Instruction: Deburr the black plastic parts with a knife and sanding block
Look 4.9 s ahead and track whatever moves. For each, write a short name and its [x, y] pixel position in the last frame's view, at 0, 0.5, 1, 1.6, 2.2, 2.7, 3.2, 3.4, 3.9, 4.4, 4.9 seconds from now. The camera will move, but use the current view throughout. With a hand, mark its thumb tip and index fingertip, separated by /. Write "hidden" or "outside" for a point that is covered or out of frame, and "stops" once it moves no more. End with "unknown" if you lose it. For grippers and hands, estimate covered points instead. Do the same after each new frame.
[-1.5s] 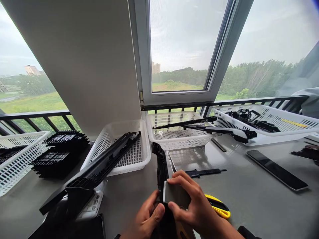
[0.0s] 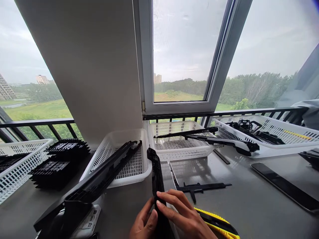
long black plastic part: [159, 193] [159, 198] [159, 199] [161, 199] [164, 200] [162, 199] [160, 200] [159, 203] [160, 203] [156, 201] [156, 203]
gray and white sanding block: [178, 210] [176, 213] [181, 199] [178, 219] [181, 219] [181, 215] [178, 220] [175, 228] [176, 224] [176, 223] [174, 227]
left hand: [152, 210]/[160, 197] [152, 210]/[161, 197] [152, 210]/[160, 197] [156, 211]/[165, 199] [162, 216]/[169, 202] [158, 211]/[165, 197] [158, 213]/[164, 202] [158, 213]/[167, 203] [159, 214]/[170, 207] [153, 210]/[159, 199] [150, 208]/[153, 198]
right hand: [167, 225]/[157, 206] [172, 230]/[165, 199] [184, 205]/[174, 186] [182, 213]/[174, 206] [181, 210]/[175, 209] [181, 207]/[176, 208] [177, 213]/[171, 213] [176, 216]/[170, 214] [176, 217]/[172, 216] [174, 220]/[170, 218] [172, 222]/[168, 221]

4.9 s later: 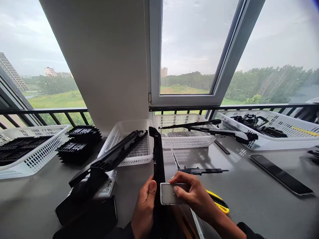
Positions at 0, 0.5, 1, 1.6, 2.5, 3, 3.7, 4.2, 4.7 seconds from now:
long black plastic part: [159, 178] [158, 179] [158, 182] [156, 180] [159, 175] [162, 173] [161, 175] [163, 173] [164, 173]
gray and white sanding block: [174, 194] [170, 207] [171, 207] [165, 208] [167, 196] [168, 193] [168, 198] [173, 191] [174, 191]
left hand: [154, 180]/[157, 175] [154, 177]/[158, 173] [154, 174]/[158, 172] [151, 175]/[152, 174] [150, 175]/[156, 179] [155, 181]/[162, 182] [155, 178]/[161, 178] [159, 179]/[166, 178] [162, 181]/[170, 181]
right hand: [172, 190]/[169, 191] [173, 200]/[167, 198] [173, 202]/[168, 201] [162, 202]/[163, 201] [162, 187]/[167, 190] [163, 184]/[168, 189] [163, 186]/[170, 191] [167, 182]/[176, 188] [169, 181]/[176, 186]

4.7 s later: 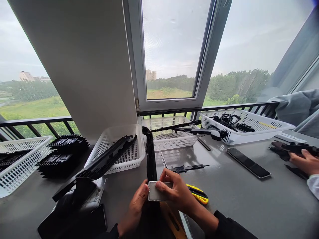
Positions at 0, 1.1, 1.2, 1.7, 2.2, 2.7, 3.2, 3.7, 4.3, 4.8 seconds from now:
long black plastic part: [152, 176] [156, 174] [155, 176] [154, 174] [157, 175] [157, 174] [157, 174] [159, 179] stops
gray and white sanding block: [160, 191] [159, 191] [159, 192] [160, 189] [160, 190] [161, 190] [163, 189] [169, 176] [168, 180] [170, 176]
left hand: [149, 183]/[158, 183] [153, 187]/[162, 186] [152, 185]/[160, 186] [151, 184]/[162, 188] [157, 196]/[162, 202] [160, 193]/[167, 196] [162, 196]/[170, 201] [164, 199]/[173, 202] [164, 200]/[174, 207] [163, 198]/[172, 205]
right hand: [155, 183]/[163, 186] [154, 182]/[160, 185] [154, 183]/[161, 186] [157, 180]/[162, 184] [155, 181]/[164, 185] [157, 181]/[165, 184] [157, 180]/[165, 184] [165, 168]/[174, 173] stops

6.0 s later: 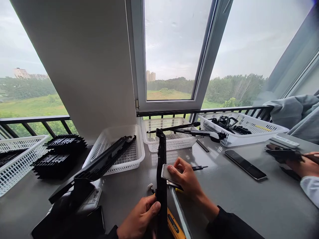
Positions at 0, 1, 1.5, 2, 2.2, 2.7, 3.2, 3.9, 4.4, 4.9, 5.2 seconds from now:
long black plastic part: [161, 181] [162, 182] [159, 180] [157, 178] [156, 177] [158, 181] [158, 184] [155, 182] stops
gray and white sanding block: [171, 174] [168, 177] [167, 180] [165, 189] [165, 193] [172, 163] [161, 175] [163, 173] [165, 171] [168, 173] [167, 173]
left hand: [164, 202]/[171, 213] [164, 202]/[172, 207] [162, 197]/[171, 201] unknown
right hand: [168, 165]/[177, 172] [165, 168]/[175, 174] [162, 173]/[171, 178] [159, 181]/[170, 183] [159, 185]/[170, 185] [175, 161]/[173, 160] [163, 181]/[161, 175] [165, 179]/[158, 168] [167, 178]/[159, 167] [169, 180]/[161, 169] [170, 180]/[161, 170]

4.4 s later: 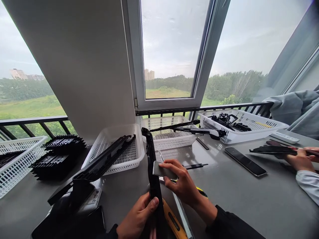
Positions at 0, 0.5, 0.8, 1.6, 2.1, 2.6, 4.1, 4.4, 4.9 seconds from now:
gray and white sanding block: [164, 170] [167, 172] [167, 172] [164, 173] [159, 177] [160, 177] [163, 182] [162, 182] [157, 189]
left hand: [159, 198]/[165, 201] [157, 196]/[163, 203] [158, 197]/[163, 204] [156, 195]/[163, 195] [155, 193]/[162, 194] [156, 193]/[162, 196] [159, 197]/[165, 194] [158, 196]/[165, 194] [157, 198]/[163, 196]
right hand: [167, 177]/[159, 167] [169, 179]/[161, 168] [170, 179]/[161, 169] [166, 184]/[156, 174] [163, 185]/[153, 175] [163, 185]/[152, 174] [168, 191]/[155, 181] [166, 192]/[154, 182] [164, 199]/[153, 186]

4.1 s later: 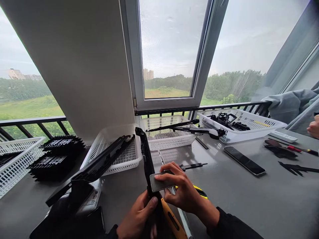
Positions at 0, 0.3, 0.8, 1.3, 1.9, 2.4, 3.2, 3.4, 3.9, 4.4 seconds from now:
long black plastic part: [150, 178] [150, 175] [152, 175] [152, 174] [152, 175] [151, 178] [150, 177] [151, 177] [152, 174] [155, 174]
gray and white sanding block: [162, 181] [161, 182] [156, 189] [156, 187] [154, 190] [165, 180] [165, 185] [167, 181] [163, 184] [163, 180]
right hand: [167, 190]/[154, 181] [165, 191]/[153, 182] [164, 198]/[152, 186] [160, 197]/[151, 187] [160, 197]/[152, 191] [170, 189]/[161, 185] [170, 193]/[161, 187] [171, 190]/[163, 185] [167, 193]/[158, 184] [166, 190]/[156, 179]

